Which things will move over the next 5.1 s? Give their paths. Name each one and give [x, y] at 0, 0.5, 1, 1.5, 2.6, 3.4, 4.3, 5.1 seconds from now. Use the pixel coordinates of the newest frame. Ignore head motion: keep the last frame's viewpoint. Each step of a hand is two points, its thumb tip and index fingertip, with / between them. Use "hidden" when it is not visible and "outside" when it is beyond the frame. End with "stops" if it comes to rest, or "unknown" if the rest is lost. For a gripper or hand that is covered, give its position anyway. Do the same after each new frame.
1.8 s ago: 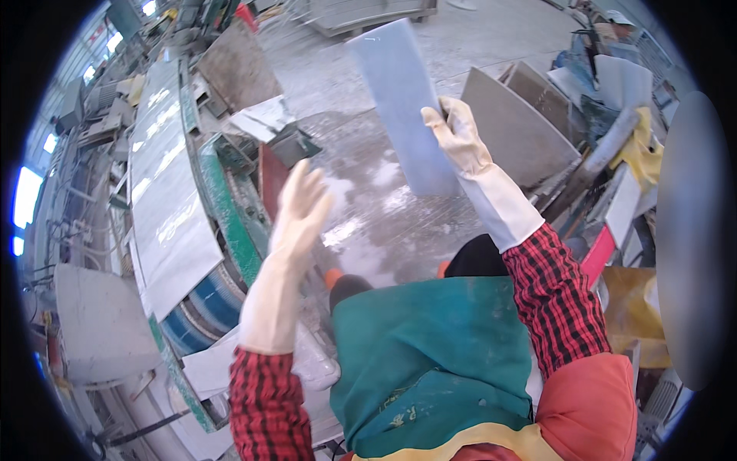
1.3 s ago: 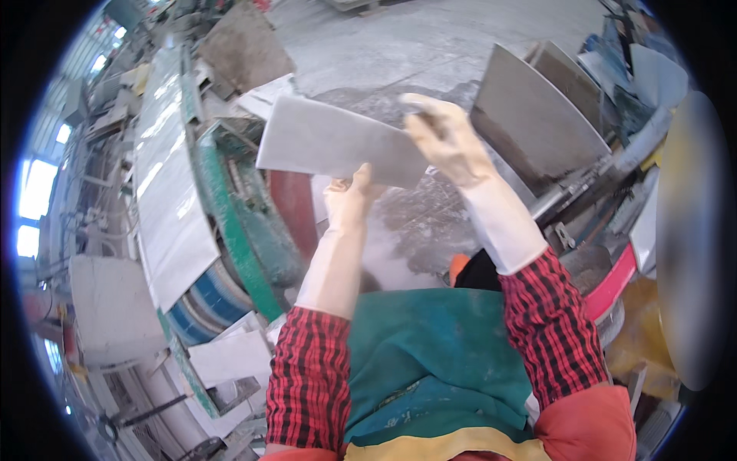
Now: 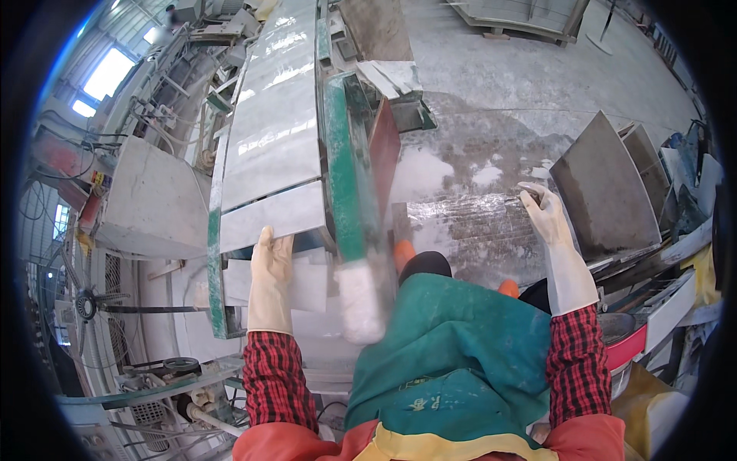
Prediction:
pale gray rectangular marble tile: [272, 216] [272, 209] [274, 210] [275, 203] [267, 205] [270, 198] [275, 197] [287, 181]
pale gray rectangular marble tile: [670, 309] [670, 309] [670, 309] [670, 309] [670, 309] [661, 320] [661, 304] [575, 172]
left hand: [266, 228]/[274, 222] [265, 220]/[276, 214] [274, 218]/[284, 230] [259, 231]/[258, 196] [261, 221]/[261, 183] [271, 216]/[267, 179] [259, 211]/[266, 173] [360, 182]/[368, 160]
right hand: [523, 195]/[522, 187] [518, 196]/[516, 186] [507, 198]/[505, 189] [515, 201]/[513, 191] [639, 253]/[654, 246] [648, 328]/[650, 326] [670, 305]/[668, 300] [558, 180]/[556, 182]

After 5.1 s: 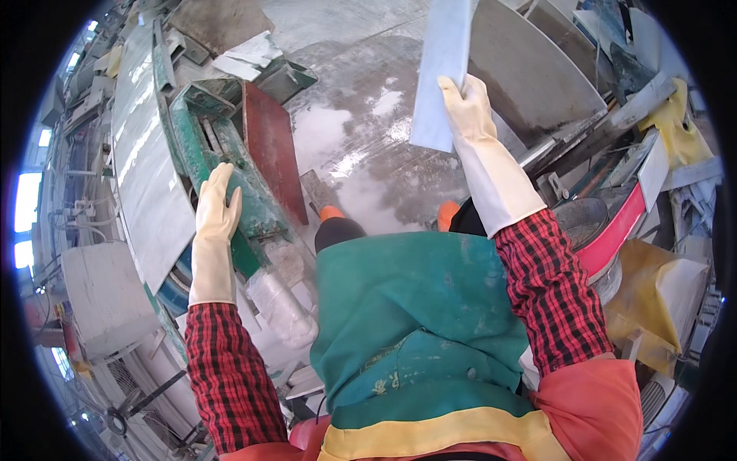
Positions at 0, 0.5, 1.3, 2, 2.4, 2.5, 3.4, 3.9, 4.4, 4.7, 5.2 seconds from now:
pale gray rectangular marble tile: [442, 65] [375, 83] [340, 107] [346, 111] [344, 116] [343, 117] [350, 118] [350, 119] [361, 101] [357, 86] [195, 109]
left hand: [233, 189]/[229, 165] [239, 184]/[234, 161] [236, 185]/[231, 163] [234, 185]/[230, 163] [235, 184]/[230, 162] [235, 184]/[230, 162] [235, 184]/[230, 162] [235, 183]/[230, 162] [285, 127]/[269, 110] [337, 89]/[345, 81] [213, 101]/[211, 103]
right hand: [442, 81]/[444, 84] [389, 90]/[402, 103] [358, 114]/[373, 116] [364, 121]/[384, 123] [363, 127]/[383, 127] [364, 128]/[382, 127] [369, 126]/[386, 126] [369, 126]/[385, 128] [375, 114]/[388, 116] [390, 104]/[390, 100] [448, 67]/[442, 54]

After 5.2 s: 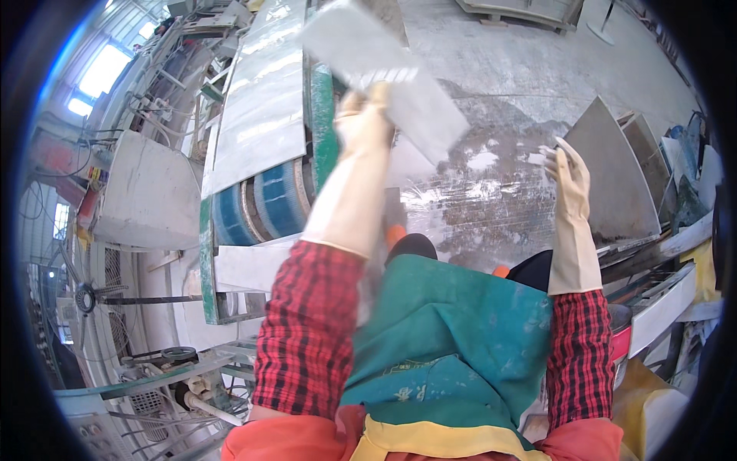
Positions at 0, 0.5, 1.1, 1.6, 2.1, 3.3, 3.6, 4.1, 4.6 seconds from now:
pale gray rectangular marble tile: [383, 81] [239, 196] [263, 187] [263, 183] stops
white rectangular marble tile: [663, 307] [663, 307] [660, 304] [657, 308] [665, 296] [480, 159] [484, 168] [491, 176] [490, 175]
left hand: [384, 84]/[380, 84] [233, 207]/[231, 203] [259, 198]/[258, 199] [255, 194]/[261, 197] [253, 197]/[261, 204] [358, 172]/[363, 158] stops
right hand: [559, 151]/[557, 139] [640, 271]/[657, 266] [641, 322]/[639, 333] [644, 325]/[637, 326] [660, 295]/[657, 285] [492, 165]/[487, 167] [494, 171]/[490, 174] [502, 178]/[498, 180] [503, 177]/[499, 180]

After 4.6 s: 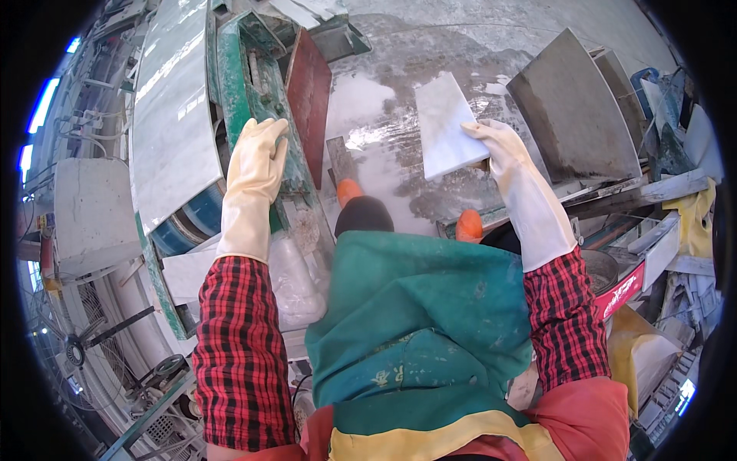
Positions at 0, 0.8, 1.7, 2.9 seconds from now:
left hand: [282, 140]/[285, 122] [283, 138]/[286, 123] [282, 138]/[285, 122] [365, 105]/[360, 97]
right hand: [464, 123]/[460, 125] [461, 130]/[458, 129] [462, 130]/[458, 130] [485, 123]/[472, 117]

